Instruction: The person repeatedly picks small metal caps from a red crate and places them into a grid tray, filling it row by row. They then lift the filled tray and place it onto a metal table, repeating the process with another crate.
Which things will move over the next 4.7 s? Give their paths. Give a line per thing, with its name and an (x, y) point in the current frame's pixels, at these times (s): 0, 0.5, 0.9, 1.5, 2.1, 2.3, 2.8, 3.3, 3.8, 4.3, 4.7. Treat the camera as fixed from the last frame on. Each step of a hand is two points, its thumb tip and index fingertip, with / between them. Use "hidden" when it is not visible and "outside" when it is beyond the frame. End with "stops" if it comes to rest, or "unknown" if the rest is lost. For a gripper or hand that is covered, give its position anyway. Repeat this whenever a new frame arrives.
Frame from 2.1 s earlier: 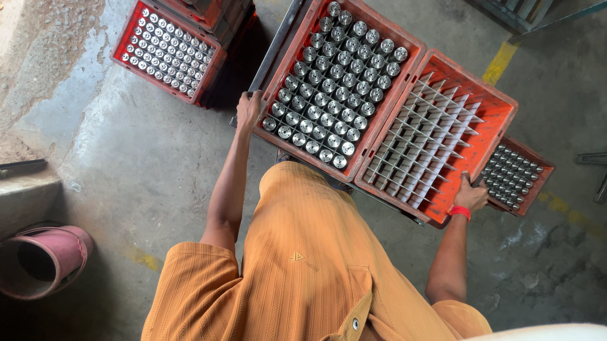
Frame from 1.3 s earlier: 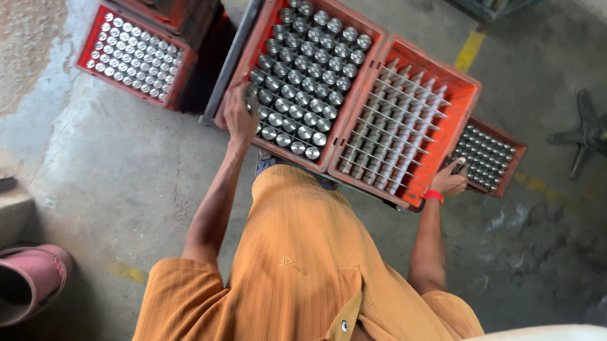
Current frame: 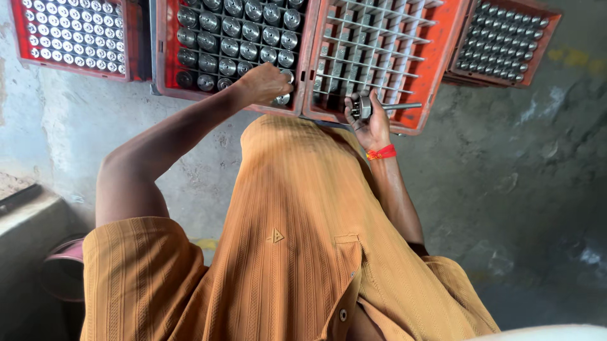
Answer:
metal gauge with rod handle: (365, 107) (353, 112) (364, 112) (361, 99) (383, 96) (395, 101) (370, 113) (359, 103) (382, 91) (373, 107) (368, 113)
shiny metal cylinder: (282, 98) (284, 101) (298, 57) (359, 107) (319, 101) stops
shiny metal cylinder: (286, 78) (286, 78) (286, 78) (286, 78) (286, 78) (286, 78) (271, 71) (347, 110) (318, 88) (319, 83) (319, 83)
shiny metal cylinder: (285, 59) (285, 59) (285, 59) (285, 59) (285, 59) (285, 59) (285, 59) (285, 59) (285, 59) (285, 59) (268, 53)
left hand: (273, 93)/(278, 89) (281, 104)/(286, 97) (290, 77)/(295, 55) (351, 115)/(346, 99) (294, 104)/(302, 94) (271, 94)/(268, 77) (291, 79)/(284, 70) (350, 123)/(341, 111) (306, 104)/(313, 80) (276, 64)/(269, 47) (285, 69)/(279, 57)
right hand: (376, 91)/(363, 96) (362, 96)/(355, 98) (371, 94)/(368, 92) (361, 76)/(363, 69) (391, 78)/(390, 73) (407, 81)/(396, 86) (374, 92)/(369, 92) (360, 80)/(362, 76) (387, 76)/(387, 69) (377, 93)/(377, 87) (371, 97)/(371, 90)

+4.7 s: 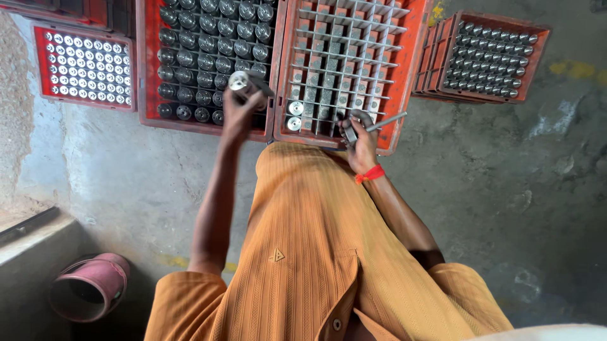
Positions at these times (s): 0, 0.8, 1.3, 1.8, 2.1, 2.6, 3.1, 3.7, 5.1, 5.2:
metal gauge with rod handle: (351, 134) (354, 112) (359, 127) (357, 139) (341, 122) (342, 124) (364, 123) (359, 139) (367, 130) (367, 132)
shiny metal cylinder: (241, 83) (316, 125) (297, 92) stops
shiny metal cylinder: (258, 71) (258, 71) (258, 71) (243, 64) (308, 115) (327, 134) (297, 73) stops
shiny metal cylinder: (260, 52) (260, 52) (260, 52) (260, 52) (260, 52) (260, 52) (260, 52) (244, 53) (297, 61) (297, 61)
left hand: (263, 96)/(258, 85) (322, 135)/(315, 117) (264, 89)/(272, 80) (258, 79)/(247, 59) (315, 118)/(313, 111) (332, 146)/(328, 133) (279, 77)/(291, 71) (263, 65)/(247, 52) (270, 48)/(283, 36) (262, 36)/(262, 23)
right hand: (352, 118)/(353, 112) (355, 97)/(355, 90) (362, 113)/(363, 107) (359, 124)/(359, 118) (344, 105)/(345, 99) (345, 105)/(345, 99) (369, 109)/(371, 103) (361, 123)/(362, 119) (372, 116)/(372, 110) (371, 119)/(371, 113)

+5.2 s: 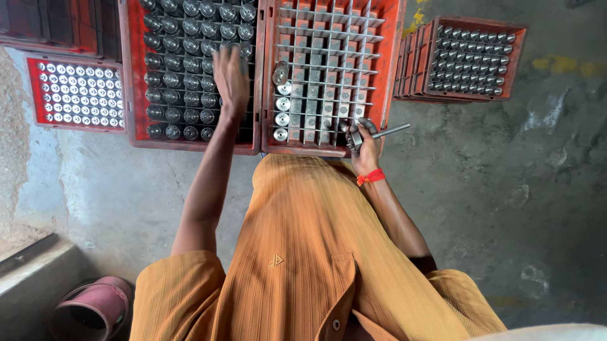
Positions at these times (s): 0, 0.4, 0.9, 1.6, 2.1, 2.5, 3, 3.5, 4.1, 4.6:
metal gauge with rod handle: (357, 138) (354, 145) (327, 122) (363, 115) (352, 138) (349, 145) (329, 118) (348, 120) hidden hidden
shiny metal cylinder: (247, 51) (227, 47) (314, 133) (289, 56) (309, 48) (309, 48) (309, 48) (309, 48) (309, 48) (299, 42)
shiny metal cylinder: (246, 32) (246, 32) (246, 32) (246, 32) (246, 32) (234, 31) (312, 130) (327, 139) (309, 96) (292, 54)
left hand: (247, 53)/(246, 40) (242, 56)/(228, 41) (316, 144)/(310, 135) (287, 63)/(283, 33) (249, 40)/(244, 23) (249, 39)/(234, 26) (316, 139)/(311, 126) (333, 146)/(323, 129) (285, 58)/(294, 32) (289, 81)/(307, 60)
right hand: (359, 125)/(359, 120) (355, 130)/(355, 126) (328, 105)/(328, 99) (366, 103)/(369, 96) (356, 125)/(357, 119) (353, 130)/(355, 125) (331, 101)/(331, 95) (346, 105)/(344, 98) (329, 47)/(333, 46) (308, 54)/(305, 24)

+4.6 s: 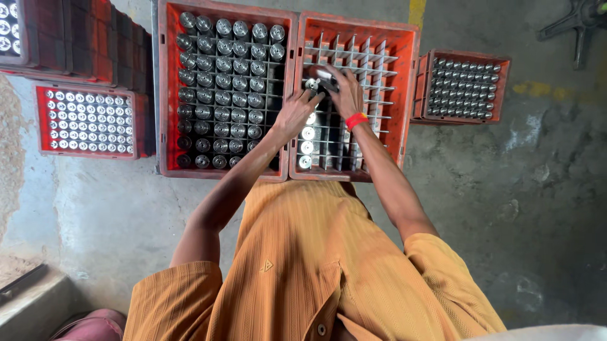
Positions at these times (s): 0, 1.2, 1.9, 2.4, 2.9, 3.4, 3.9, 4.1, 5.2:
metal gauge with rod handle: hidden (345, 143) (349, 133) (384, 115) (387, 145) (363, 156) (347, 142) (345, 132) (395, 125)
shiny metal cylinder: (327, 79) (313, 70) stops
shiny metal cylinder: (277, 52) (304, 109) (342, 140) (332, 98) (316, 54) stops
shiny metal cylinder: (277, 32) (277, 32) (277, 32) (277, 32) (277, 32) (274, 35) (314, 113) (335, 142) (312, 65)
left hand: (305, 109)/(323, 90) (313, 112)/(309, 108) (341, 156)/(335, 144) (332, 108)/(328, 89) (278, 48)/(281, 37) (279, 42)/(263, 20) (322, 118)/(317, 111) (334, 151)/(327, 140) (313, 73)/(306, 54)
right hand: (324, 85)/(323, 59) (349, 127)/(349, 122) (349, 113)/(347, 109) (386, 102)/(389, 95) (398, 130)/(394, 126) (375, 141)/(365, 145) (351, 126)/(349, 121) (348, 113)/(349, 108) (399, 112)/(401, 106)

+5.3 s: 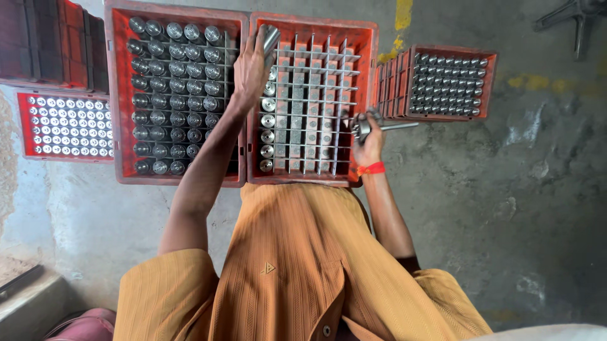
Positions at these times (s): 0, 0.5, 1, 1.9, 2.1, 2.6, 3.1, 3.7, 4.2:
metal gauge with rod handle: (363, 128) (344, 139) (358, 146) (339, 164) (330, 157) (312, 155) (338, 142) (335, 154) (320, 146)
shiny metal cylinder: hidden hidden hidden (202, 164) (199, 133) (305, 162) (280, 165) stops
shiny metal cylinder: (212, 152) (212, 152) (212, 152) (212, 152) (212, 152) (212, 152) (212, 152) (204, 156) (295, 154)
left hand: (272, 51)/(262, 19) (266, 54)/(273, 28) (226, 140)/(219, 135) (199, 165)/(185, 154) (228, 135)/(225, 129) (315, 173)/(305, 160) (282, 174)/(284, 165) (217, 155)/(204, 145) (303, 157)/(295, 143)
right hand: (368, 115)/(371, 109) (347, 126)/(346, 121) (366, 128)/(357, 133) (341, 144)/(334, 149) (330, 141)/(326, 141) (310, 135)/(311, 130) (340, 129)/(340, 124) (335, 140)/(335, 136) (320, 130)/(320, 126)

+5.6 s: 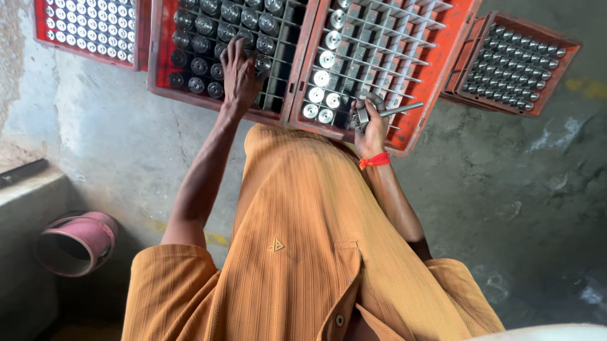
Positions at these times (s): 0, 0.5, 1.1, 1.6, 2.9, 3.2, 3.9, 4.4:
metal gauge with rod handle: (362, 117) (354, 120) (355, 120) (388, 105) (358, 111) (356, 121) (387, 118) (368, 127)
shiny metal cylinder: (262, 64) (295, 71) (346, 126) (346, 109) (337, 84) stops
shiny metal cylinder: (266, 45) (266, 45) (266, 45) (266, 45) (319, 91) (338, 126) (329, 71) (329, 70)
left hand: (269, 70)/(259, 48) (315, 81)/(303, 80) (349, 143)/(345, 131) (344, 120)/(345, 99) (330, 96)/(324, 87) (347, 140)/(340, 129) (318, 75)/(333, 61) (275, 32)/(261, 10)
right hand: (368, 101)/(368, 97) (359, 101)/(361, 96) (356, 98)/(356, 92) (395, 90)/(399, 84) (365, 91)/(366, 85) (359, 98)/(360, 93) (393, 104)/(396, 97) (374, 114)/(375, 109)

